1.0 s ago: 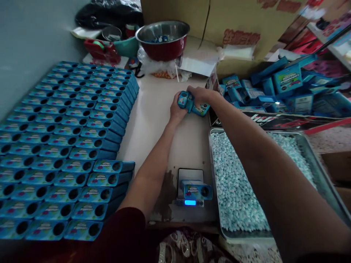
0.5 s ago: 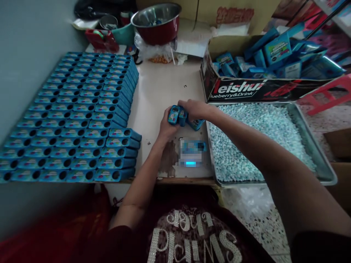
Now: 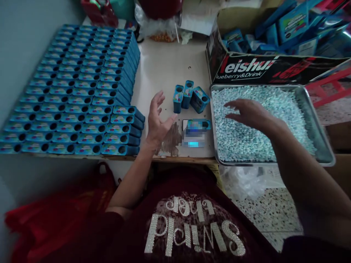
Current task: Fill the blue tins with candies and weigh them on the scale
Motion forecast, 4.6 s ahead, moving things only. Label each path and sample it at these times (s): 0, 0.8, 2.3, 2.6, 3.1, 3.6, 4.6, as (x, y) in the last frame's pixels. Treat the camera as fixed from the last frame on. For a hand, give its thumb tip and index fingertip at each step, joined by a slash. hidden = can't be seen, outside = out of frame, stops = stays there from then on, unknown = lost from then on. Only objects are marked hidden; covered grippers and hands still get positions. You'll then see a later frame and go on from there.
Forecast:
left hand: (178, 115)/(163, 92) (186, 135)/(188, 119) (194, 119)/(192, 120) (201, 116)/(199, 119) (206, 118)/(206, 116) (186, 106)/(186, 103) (201, 127)/(205, 118)
right hand: (224, 117)/(221, 106) (234, 126)/(237, 123) (233, 98)/(232, 97) (231, 102)/(229, 100) (232, 104)/(233, 101) (237, 100)/(237, 98) (227, 103)/(223, 104)

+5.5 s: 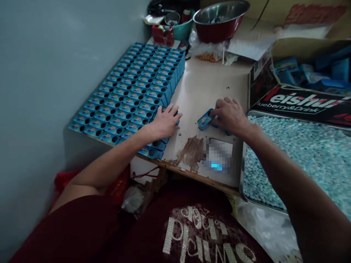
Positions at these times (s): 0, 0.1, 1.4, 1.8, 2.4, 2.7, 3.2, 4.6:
blue candy tin: (206, 120) (202, 121) (227, 150) (227, 150) (244, 152) (290, 150) (286, 145) (228, 148)
left hand: (175, 123)/(181, 115) (173, 124)/(181, 117) (197, 138)/(206, 129) (201, 147)/(209, 136) (235, 148)/(246, 146) (284, 148)/(292, 153) (276, 145)/(287, 148) (207, 141)/(204, 133)

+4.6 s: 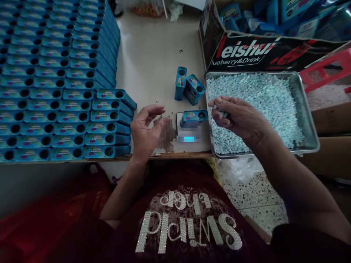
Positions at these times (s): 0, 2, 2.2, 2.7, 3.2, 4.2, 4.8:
left hand: (169, 117)/(164, 108) (173, 122)/(168, 111) (175, 125)/(169, 109) (174, 126)/(168, 109) (176, 127)/(170, 111) (183, 122)/(180, 109) (185, 123)/(183, 112)

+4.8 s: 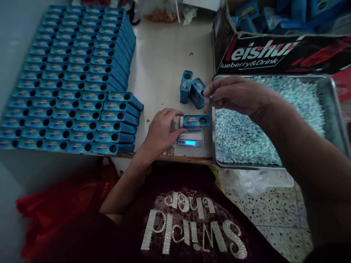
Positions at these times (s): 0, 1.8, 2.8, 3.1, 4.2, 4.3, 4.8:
blue candy tin: (196, 122) (129, 85) (125, 88) stops
blue candy tin: (198, 93) (203, 95) (195, 123) (195, 123) (202, 122) (219, 118) (238, 101)
left hand: (186, 128)/(184, 117) (136, 86)/(138, 81) (162, 126)/(167, 112) (169, 129)/(175, 114) (196, 124)/(202, 117) (207, 114)/(220, 112) (224, 98)/(234, 93)
right hand: (204, 98)/(206, 97) (207, 100)/(207, 101) (235, 116)/(237, 108) (226, 113)/(227, 111) (231, 107)/(233, 107) (244, 94)/(236, 103) (243, 101)/(245, 100)

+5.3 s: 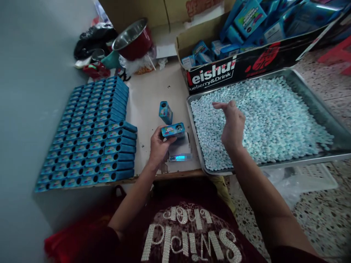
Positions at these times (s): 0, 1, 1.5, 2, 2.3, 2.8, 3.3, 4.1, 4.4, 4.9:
blue candy tin: (165, 112) (165, 112) (165, 112) (165, 112) (165, 112) (165, 112) (165, 112) (166, 117) (175, 140) (178, 141)
blue candy tin: (173, 131) (171, 138) (171, 138) (176, 135) (191, 122) (180, 126) (124, 104) (128, 124) (127, 121) (125, 120)
left hand: (178, 138)/(170, 128) (166, 146)/(158, 131) (168, 148)/(159, 133) (177, 138)/(175, 130) (183, 124)/(189, 116) (183, 130)/(174, 121) (124, 111)/(119, 99) (130, 124)/(131, 113) (132, 124)/(131, 113) (136, 146)/(135, 129)

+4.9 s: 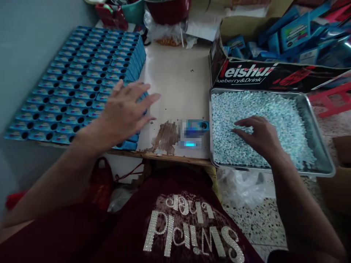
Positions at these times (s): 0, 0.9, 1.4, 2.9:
left hand: (157, 118)/(162, 100) (167, 129)/(174, 121) (197, 130)/(199, 122) (189, 129)/(183, 115)
right hand: (231, 130)/(231, 127) (241, 117)/(242, 119) unknown

